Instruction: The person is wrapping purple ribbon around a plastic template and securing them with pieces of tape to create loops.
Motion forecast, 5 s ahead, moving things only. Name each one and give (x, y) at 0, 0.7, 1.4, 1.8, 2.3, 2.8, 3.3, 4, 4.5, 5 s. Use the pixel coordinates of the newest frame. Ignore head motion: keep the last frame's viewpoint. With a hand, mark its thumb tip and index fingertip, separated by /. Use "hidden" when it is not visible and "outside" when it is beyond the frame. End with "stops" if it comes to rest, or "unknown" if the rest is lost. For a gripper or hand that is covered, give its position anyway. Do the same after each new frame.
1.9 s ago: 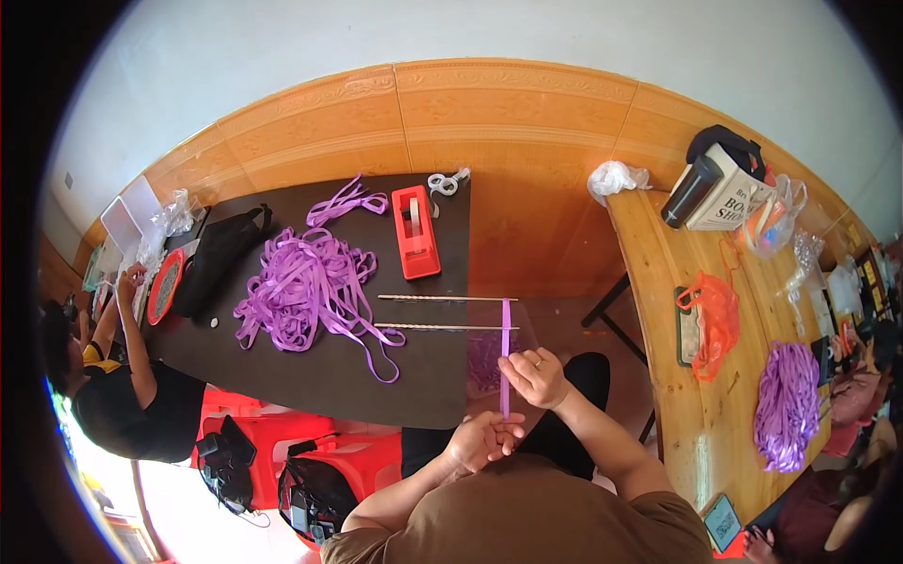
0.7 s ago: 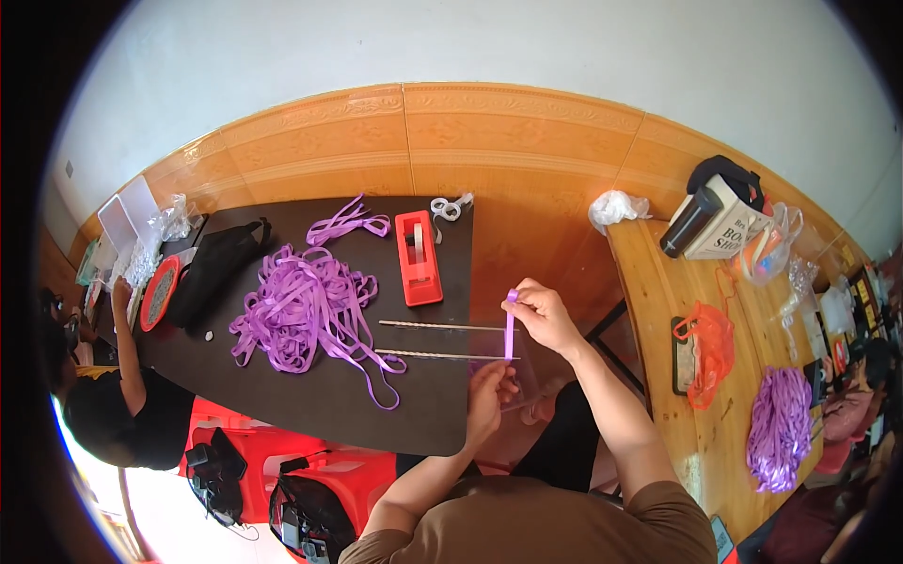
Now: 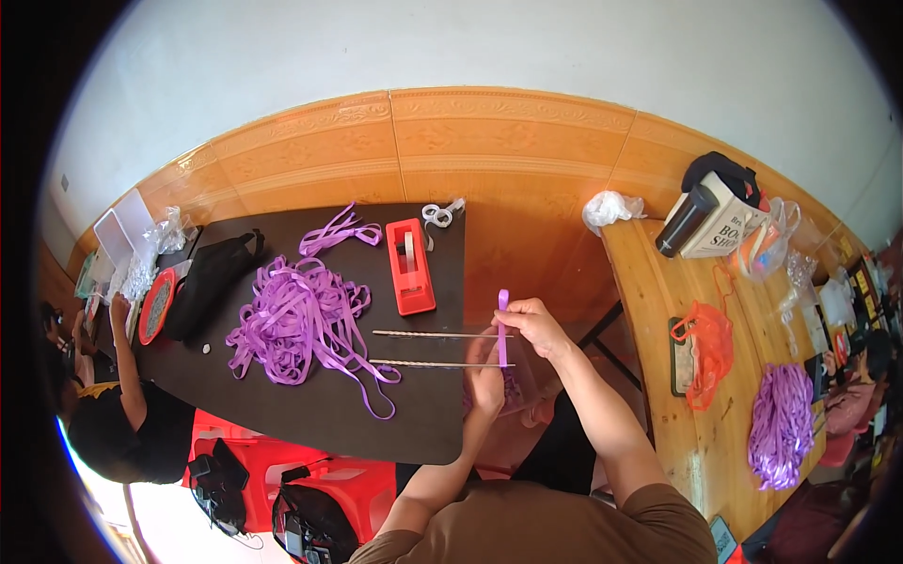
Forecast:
purple ribbon loop: (502, 329) (502, 355) (501, 357) (502, 356) (502, 356) (503, 355) (498, 369) (503, 345) (503, 369) (504, 358)
piece of clear tape: hidden hidden hidden hidden hidden hidden hidden (420, 291) (438, 312) (501, 338)
left hand: (498, 344)/(495, 329) (501, 359)/(506, 350) (492, 365)/(508, 358) (487, 371)/(504, 367) (488, 368)/(510, 369) (478, 364)/(506, 362) (482, 364)/(510, 362) (490, 369)/(504, 374) (485, 367)/(507, 365) (475, 362)/(506, 364)
right hand: (500, 312)/(498, 322) (518, 374)/(514, 365) (503, 379)/(501, 383) (503, 378)/(503, 386) (506, 380)/(500, 385) (498, 313)/(495, 314) (414, 268)/(420, 279) (422, 298)/(424, 308) (440, 303)/(444, 307) (514, 350)/(520, 351)

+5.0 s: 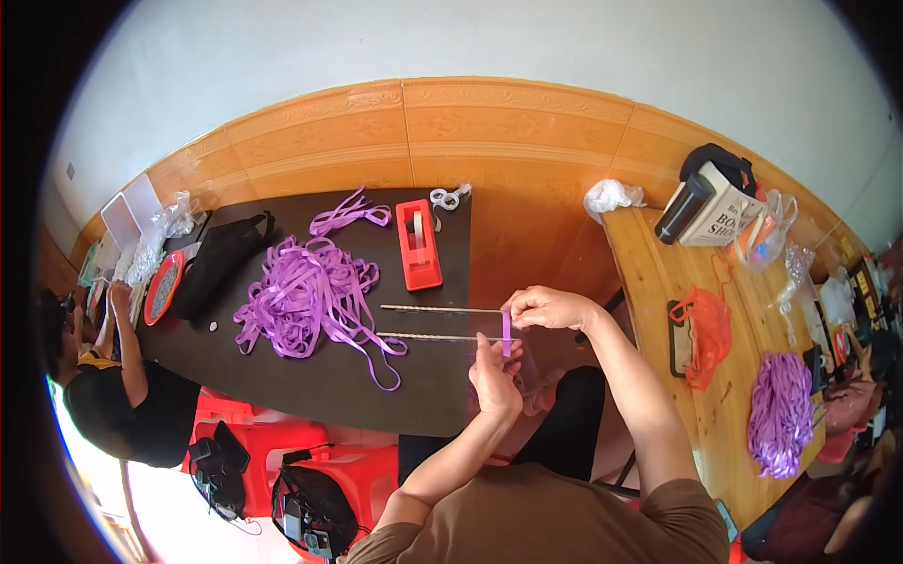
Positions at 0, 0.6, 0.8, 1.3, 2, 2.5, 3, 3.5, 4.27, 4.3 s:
left hand: (479, 337)/(509, 341) (489, 330)/(503, 340) (495, 324)/(503, 336) (498, 327)/(504, 334) (495, 324)/(497, 336) (497, 326)/(502, 340) (500, 333)/(506, 342) (505, 336)/(508, 337) stops
right hand: (516, 326)/(522, 328) (514, 327)/(522, 328) (513, 325)/(521, 328) (507, 316)/(519, 327) (523, 325)/(520, 327) (520, 326)/(516, 328) (500, 327)/(497, 334) (499, 326)/(484, 318) (496, 331)/(501, 329) (496, 330)/(502, 329)

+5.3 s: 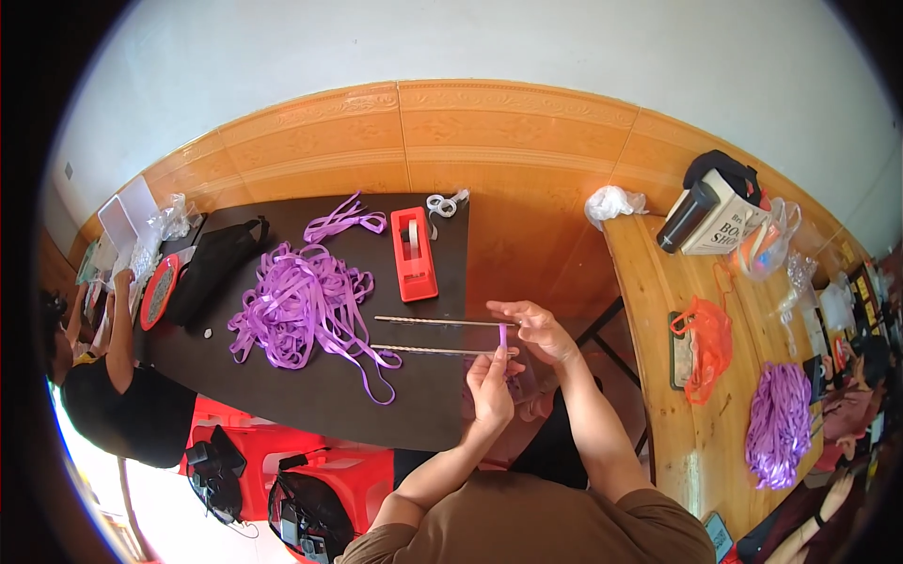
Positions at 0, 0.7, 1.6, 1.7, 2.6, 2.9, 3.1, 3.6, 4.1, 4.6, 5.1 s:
purple ribbon loop: (377, 374) (377, 374) (374, 358) (416, 368) (537, 394) (542, 405) (538, 400) (514, 351) (501, 351) (499, 371) (499, 386)
left hand: (500, 351)/(508, 358) (524, 414)/(528, 413) (383, 374)/(381, 366) (416, 385)/(416, 381) (534, 401)/(542, 390) (534, 412)/(541, 407) (527, 397)/(531, 399) (512, 361)/(515, 357) (502, 353)/(505, 350) (499, 386)/(501, 383) (499, 428)/(497, 425)
right hand: (516, 335)/(504, 315) (523, 321)/(513, 320) (541, 348)/(543, 337) (519, 366)/(520, 345) (540, 399)/(535, 394) (556, 388)/(546, 382) (548, 373)/(539, 370) (522, 327)/(521, 312) (498, 356)/(495, 342) (490, 421)/(482, 426) (492, 444)/(487, 443)

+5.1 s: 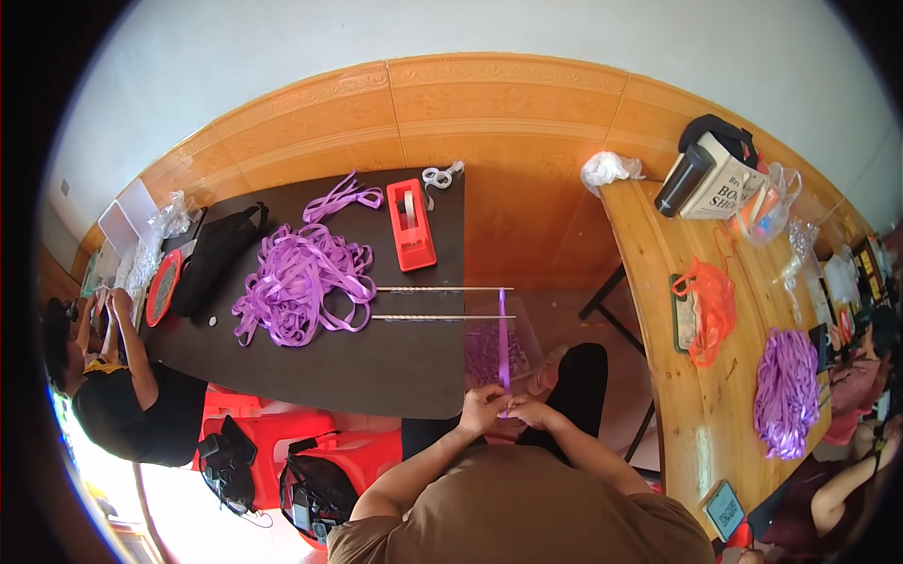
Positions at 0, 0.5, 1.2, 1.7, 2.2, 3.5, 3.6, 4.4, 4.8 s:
purple ribbon loop: (505, 355) (499, 349) (508, 372) (508, 358) (511, 339) (506, 300) (506, 303) (502, 325) (504, 336)
left hand: (506, 398)/(504, 395) (504, 405)/(497, 403) (507, 325)/(507, 320) (506, 327)/(512, 327) (507, 337)/(516, 341) (498, 303)/(491, 284) (499, 300)/(494, 283) (504, 322)/(511, 318) (507, 331)/(512, 325)
right hand: (500, 415)/(495, 414) (496, 414)/(492, 413) (502, 438)/(491, 432) (503, 424)/(495, 422) (521, 334)/(518, 318) (503, 288)/(503, 294) (504, 292)/(504, 298) (504, 369)/(508, 356) (498, 401)/(497, 389)

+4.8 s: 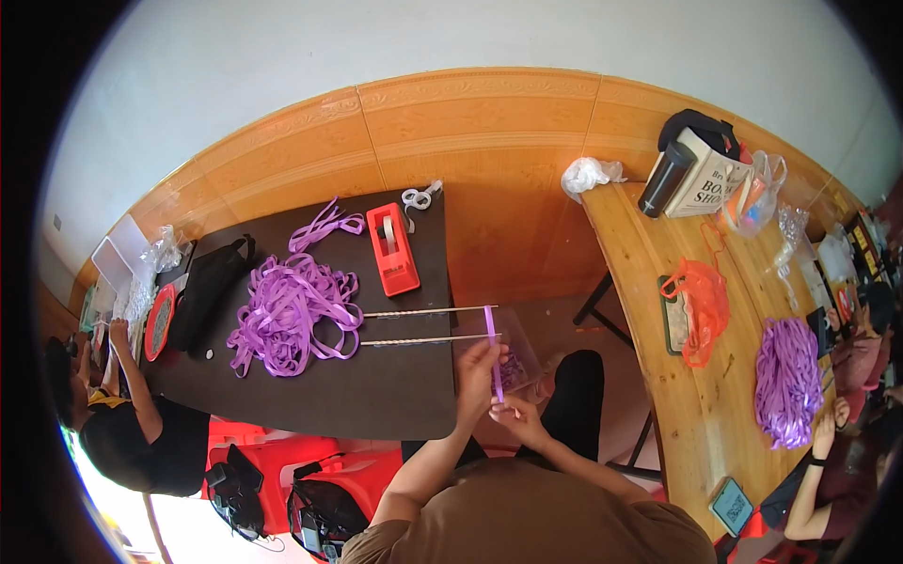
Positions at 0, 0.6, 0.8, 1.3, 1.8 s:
left hand: (496, 348)/(500, 341) (499, 387)/(508, 386) (500, 403)/(509, 402) (510, 415)/(520, 414) (509, 419)/(521, 418)
right hand: (494, 416)/(491, 405) (511, 369)/(497, 359) (502, 376)/(490, 363) (497, 374)/(495, 361) (496, 371)/(491, 357)

